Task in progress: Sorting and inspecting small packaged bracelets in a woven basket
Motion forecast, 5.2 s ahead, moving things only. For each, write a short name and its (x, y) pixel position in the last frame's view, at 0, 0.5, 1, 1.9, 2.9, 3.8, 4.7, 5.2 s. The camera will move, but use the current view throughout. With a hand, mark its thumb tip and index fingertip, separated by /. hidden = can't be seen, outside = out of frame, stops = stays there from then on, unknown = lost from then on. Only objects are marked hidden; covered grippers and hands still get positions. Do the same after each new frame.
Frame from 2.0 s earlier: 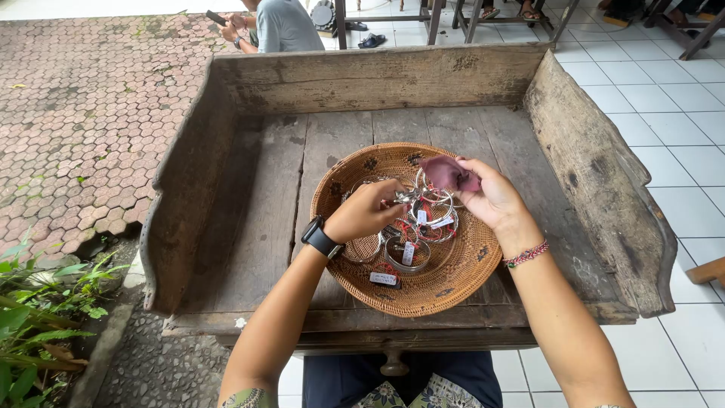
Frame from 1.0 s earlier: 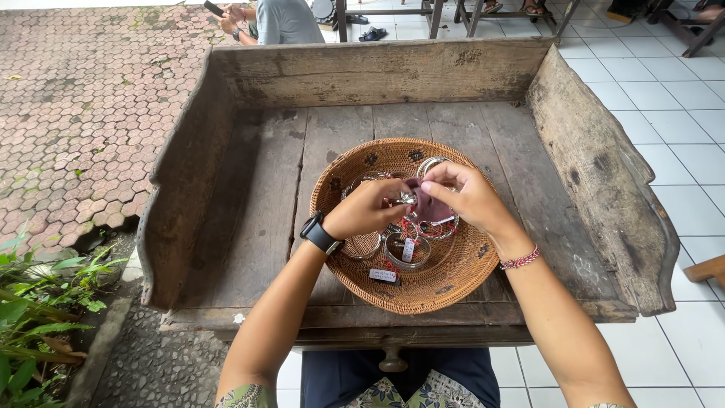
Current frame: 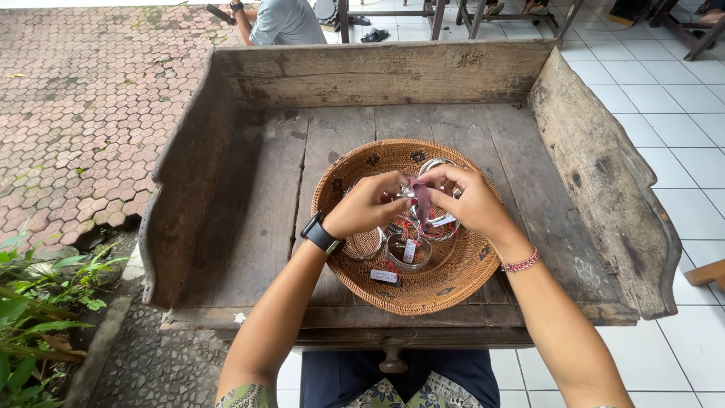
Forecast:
purple polishing cloth: (423, 198) (430, 198) (427, 211) (430, 222) (429, 225) (428, 226) (425, 222) (435, 193)
ornate silver bracelet: (408, 194) (414, 200) (418, 205) (417, 215) (419, 215) (419, 216) (420, 205) (422, 192)
left hand: (408, 201)/(411, 188) (413, 206)/(418, 207) (413, 201)/(419, 216) (410, 219)/(416, 236) (410, 222)/(414, 236) (412, 224)/(413, 238) (417, 216)/(418, 217) (416, 203)/(408, 200)
right hand: (422, 195)/(418, 184) (426, 194)/(422, 209) (422, 204)/(428, 216) (428, 215)/(428, 229) (427, 215)/(428, 227) (432, 219)/(428, 228) (420, 212)/(432, 223) (425, 186)/(432, 198)

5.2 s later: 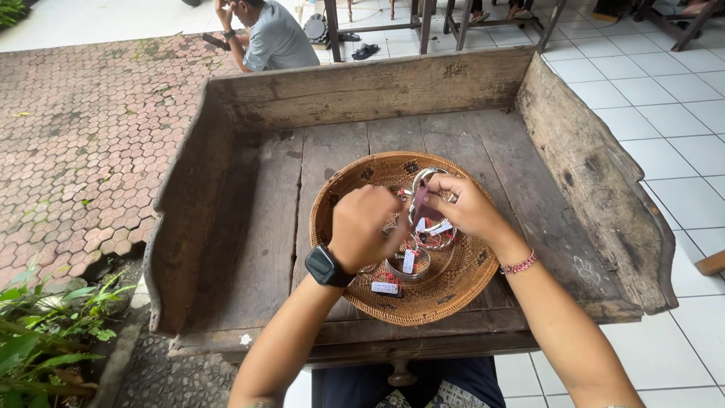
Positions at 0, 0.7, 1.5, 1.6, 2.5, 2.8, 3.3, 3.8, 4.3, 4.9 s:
purple polishing cloth: (426, 204) (424, 205) (419, 207) (419, 213) (423, 212) (418, 225) (422, 214) stops
ornate silver bracelet: (413, 204) (414, 195) (409, 209) (409, 209) (407, 208) (410, 208) (408, 211) (407, 212) (411, 218) (409, 218)
left hand: (407, 215)/(400, 213) (401, 209)/(408, 197) (394, 211)/(402, 211) (397, 215)/(408, 215) (399, 218)/(405, 213) (402, 224)/(409, 219) (398, 212)/(399, 215) (398, 212)/(398, 211) (407, 224)/(411, 236) (407, 213)/(402, 226)
right hand: (416, 198)/(424, 209) (417, 202)/(420, 209) (413, 213)/(408, 215) (410, 215)/(413, 216) (420, 217)/(408, 219) (412, 223)/(415, 221) (418, 216)/(414, 218) (417, 218)/(409, 222) (421, 213)/(416, 220) (419, 217)/(415, 218)

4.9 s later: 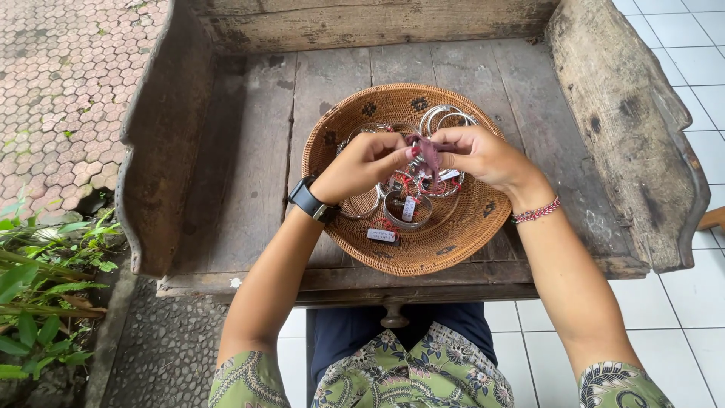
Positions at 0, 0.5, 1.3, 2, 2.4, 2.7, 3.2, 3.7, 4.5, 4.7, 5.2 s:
purple polishing cloth: (428, 155) (430, 156) (434, 168) (437, 189) (426, 163) (427, 160) (428, 162) (435, 178) (429, 152) (435, 149) (427, 158)
left hand: (413, 153)/(407, 168) (410, 148)/(396, 169) (413, 158)/(409, 172) (415, 170)/(415, 185) (407, 155)/(406, 171) (409, 160)/(412, 173) (415, 169)/(416, 180) (416, 173)/(419, 182) (407, 158)/(412, 170) (405, 159)/(411, 173) (411, 176)/(415, 189)
right hand: (427, 158)/(422, 160) (431, 160)/(419, 157) (428, 157)/(426, 172) (421, 189)/(432, 196) (420, 167)/(412, 172) (423, 159)/(419, 168) (420, 178)/(417, 177) (427, 166)/(418, 174) (431, 155)/(420, 161) (435, 158)/(432, 166) (426, 161)/(430, 173)

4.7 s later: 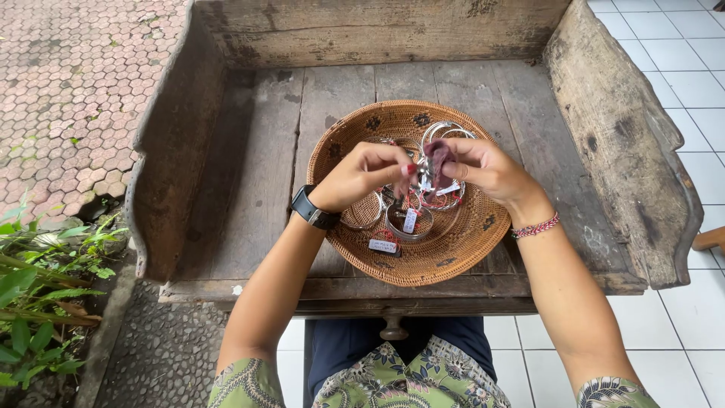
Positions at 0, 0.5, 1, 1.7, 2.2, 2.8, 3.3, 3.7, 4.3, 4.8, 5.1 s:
purple polishing cloth: (438, 161) (430, 170) (437, 166) (430, 167) (435, 182) (428, 173) (428, 162) (422, 160) (431, 155) (431, 149) (426, 158)
ornate silver bracelet: (419, 171) (416, 180) (423, 180) (423, 187) (424, 192) (419, 187) (425, 178) (428, 180) (429, 173) (429, 168) (416, 174)
left hand: (410, 171)/(415, 183) (415, 187)/(418, 199) (417, 189)/(419, 200) (418, 195)/(422, 203) (423, 203)/(427, 210) (420, 192)/(430, 201) (418, 188)/(436, 185) (418, 187)/(431, 181) (421, 179)/(430, 177) (417, 177)/(429, 174) (418, 173)/(427, 169)
right hand: (438, 170)/(435, 177) (429, 172)/(433, 184) (437, 171)/(435, 179) (436, 165)/(437, 183) (423, 171)/(443, 190) (434, 173)/(436, 185) (439, 153)/(428, 166) (435, 154)/(421, 142) (436, 148)/(427, 141) (444, 140)/(437, 141) (423, 159)/(420, 138)

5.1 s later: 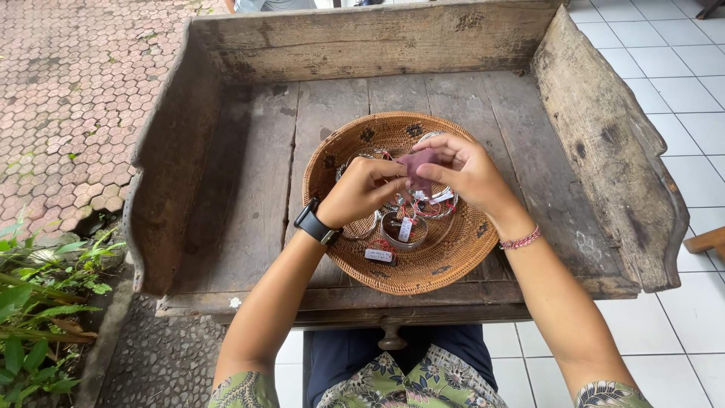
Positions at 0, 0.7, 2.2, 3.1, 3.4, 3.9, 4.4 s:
purple polishing cloth: (418, 168) (419, 161) (432, 164) (466, 173) (452, 175) (443, 172) (442, 191)
ornate silver bracelet: (409, 184) (412, 185) (414, 176) (397, 151) (394, 147) (402, 153) (406, 152)
left hand: (410, 183)/(419, 179) (410, 181)/(417, 176) (412, 180)/(414, 187) (392, 154)/(394, 168) (388, 150)/(394, 167) (390, 156)/(400, 172) (394, 158)/(404, 170)
right hand: (414, 169)/(412, 149) (412, 169)/(417, 150) (434, 145)/(431, 154) (461, 146)/(446, 153) (424, 156)/(423, 147) (412, 176)/(412, 167) (423, 153)/(421, 157)

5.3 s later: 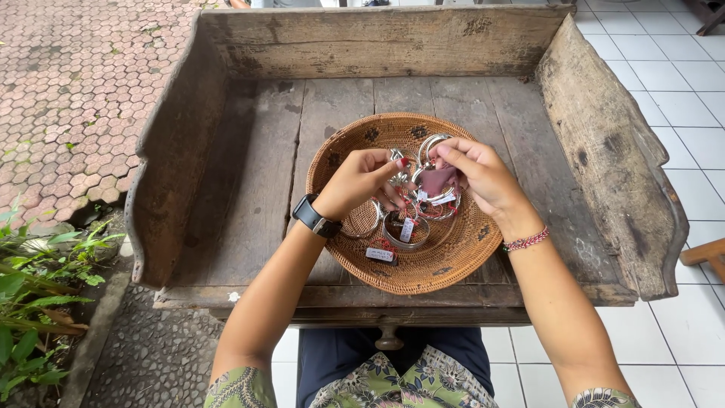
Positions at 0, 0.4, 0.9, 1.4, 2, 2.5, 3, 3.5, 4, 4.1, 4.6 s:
purple polishing cloth: (437, 180) (428, 154) (424, 168) (433, 163) (448, 180) (454, 180) (437, 182) (448, 179) (436, 174) stops
ornate silver bracelet: (399, 165) (408, 170) (411, 178) (414, 174) (416, 172) (397, 157) (410, 161) (417, 168) stops
left hand: (406, 163)/(408, 177) (410, 179)/(416, 181) (414, 188)/(417, 196) (410, 190)/(417, 197) (405, 185)/(411, 185) (399, 179)/(409, 179) (406, 178)/(409, 176) (412, 182)/(415, 186) (414, 188)/(416, 194) stops
right hand: (443, 148)/(433, 153) (451, 151)/(442, 137) (431, 158)/(417, 150) (434, 147)/(429, 144) (445, 146)/(432, 148) (437, 153)/(426, 146) (420, 171)/(414, 149) (428, 165)/(422, 143) (419, 178)/(415, 145) (419, 177)/(417, 146) (431, 165)/(424, 149)

